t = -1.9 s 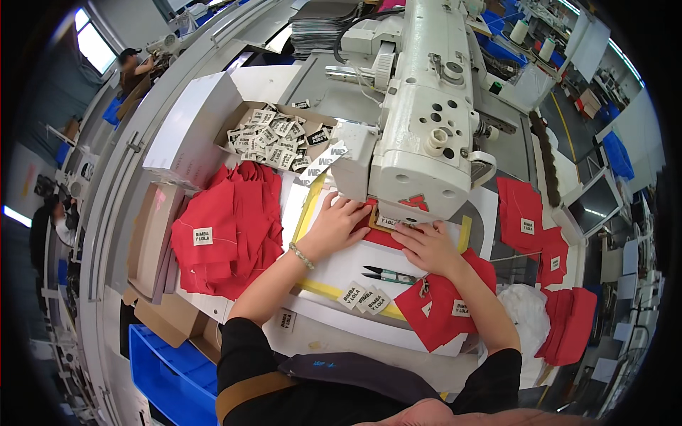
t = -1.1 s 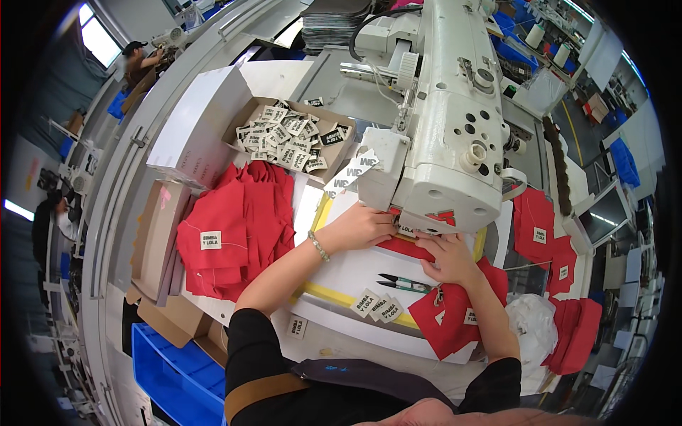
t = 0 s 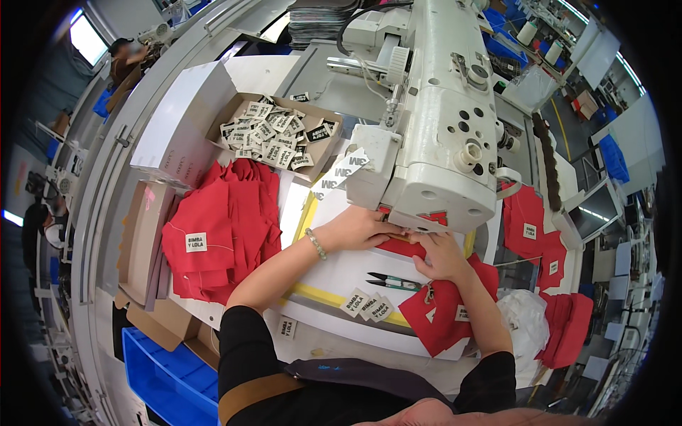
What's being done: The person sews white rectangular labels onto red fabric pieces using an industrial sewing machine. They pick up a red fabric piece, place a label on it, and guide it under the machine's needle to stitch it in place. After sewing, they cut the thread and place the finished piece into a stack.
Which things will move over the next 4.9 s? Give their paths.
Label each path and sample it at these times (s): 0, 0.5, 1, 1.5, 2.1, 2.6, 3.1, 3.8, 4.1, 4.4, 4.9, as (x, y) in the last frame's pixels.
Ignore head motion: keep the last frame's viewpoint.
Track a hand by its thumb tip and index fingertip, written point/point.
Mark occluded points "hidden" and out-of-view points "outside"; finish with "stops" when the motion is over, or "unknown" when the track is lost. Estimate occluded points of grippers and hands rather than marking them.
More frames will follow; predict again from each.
thread snips: (393, 282) (393, 282) (393, 282) (401, 279) (420, 239) (419, 237) (422, 238) (425, 240) stops
left hand: (388, 237)/(398, 231) (381, 240)/(383, 231) (388, 239)/(395, 234) (388, 239)/(396, 234) (386, 241)/(394, 233) (385, 240)/(395, 233) (384, 240)/(394, 231) (383, 240)/(394, 232) (386, 239)/(397, 231) stops
right hand: (415, 257)/(413, 240) (417, 261)/(412, 243) (411, 266)/(415, 251) (411, 280)/(410, 275) (417, 249)/(426, 232) (416, 242)/(422, 237) stops

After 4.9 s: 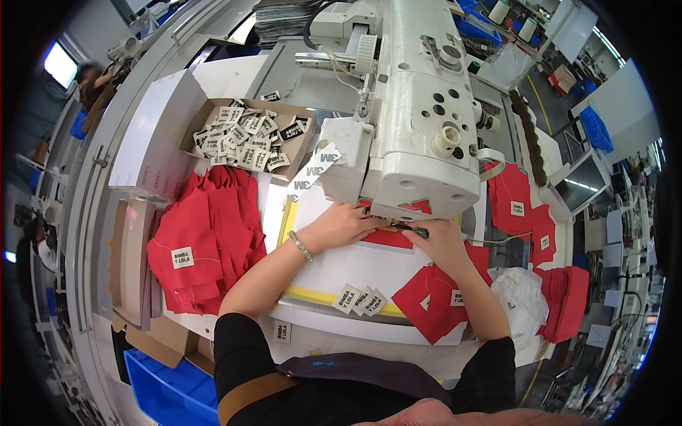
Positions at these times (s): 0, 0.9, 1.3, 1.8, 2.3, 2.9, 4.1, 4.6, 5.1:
thread snips: (413, 230) (412, 228) (411, 228) (411, 227) (412, 228) (415, 224) (431, 228) (445, 243) hidden
left hand: (373, 232)/(384, 225) (373, 230)/(383, 222) (371, 231)/(383, 222) (371, 231)/(380, 223) (373, 231)/(381, 222) (372, 231)/(383, 222) (368, 233)/(384, 225) (364, 232)/(377, 224) (359, 230)/(368, 224)
right hand: (406, 234)/(408, 226) (404, 232)/(408, 223) (404, 231)/(407, 220) (403, 232)/(407, 222) (403, 231)/(408, 223) (405, 221)/(410, 207) (416, 228)/(424, 222) (434, 245)/(436, 228) (404, 233)/(388, 223)

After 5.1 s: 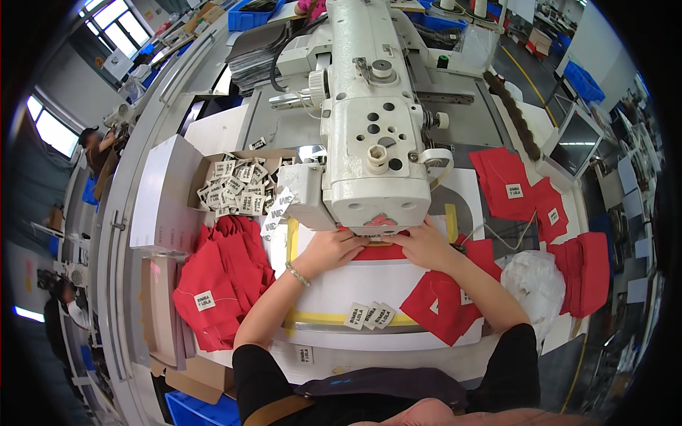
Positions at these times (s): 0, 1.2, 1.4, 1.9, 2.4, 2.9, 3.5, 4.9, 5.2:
white brand label: (376, 239) (378, 238) (378, 238) (381, 237) (381, 238) hidden hidden (390, 231) (390, 231)
left hand: (360, 250)/(367, 243) (363, 249)/(366, 241) (365, 247)/(369, 241) (366, 247)/(371, 239) (368, 248)/(375, 238) (366, 249)/(376, 238) (359, 236)/(362, 227) (356, 255)/(356, 248) (363, 256)/(359, 249)
right hand: (404, 244)/(386, 238) (399, 247)/(388, 238) (400, 246)/(389, 238) (403, 245)/(388, 237) (397, 246)/(386, 238) (394, 249)/(386, 240) (397, 242)/(395, 240) (422, 252)/(424, 253) (418, 249)/(419, 250)

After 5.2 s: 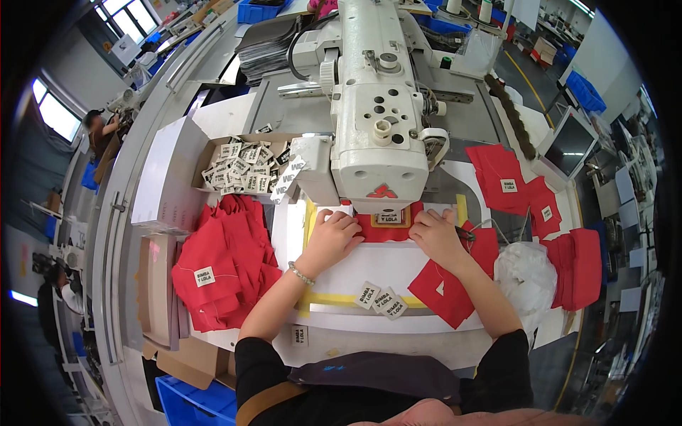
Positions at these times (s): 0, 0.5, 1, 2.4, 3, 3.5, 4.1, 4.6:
red fabric piece: (385, 227) (389, 227) (378, 245) (378, 247) (355, 274) (336, 260) (319, 245) (314, 265)
white brand label: (389, 216) (390, 216) (379, 261) (379, 260) (361, 283) (345, 268) (324, 248) (317, 280)
thread snips: (466, 234) (466, 234) (466, 234) (434, 221) (388, 243) (399, 237) (458, 228) (463, 236)
left hand: (361, 240)/(358, 233) (368, 242)/(368, 239) (354, 291)/(363, 279) (344, 280)/(353, 275) (357, 324)/(369, 315) (315, 267)/(318, 259) (291, 277)/(295, 275) (288, 299)/(287, 293)
right hand: (415, 236)/(416, 237) (416, 236)/(417, 237) (411, 281)/(412, 277) (443, 236)/(438, 217) (396, 249)/(387, 237) (405, 245)/(403, 229) (460, 233)/(462, 217) (460, 237)/(462, 220)

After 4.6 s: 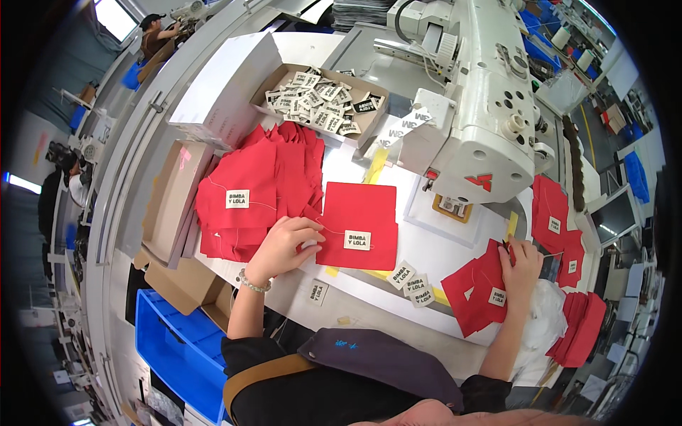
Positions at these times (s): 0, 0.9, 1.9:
left hand: (318, 250)/(320, 243) (343, 260)/(366, 251) (372, 251)/(371, 253)
right hand: (501, 251)/(509, 237) (397, 262)/(378, 252) (393, 260)/(382, 255)

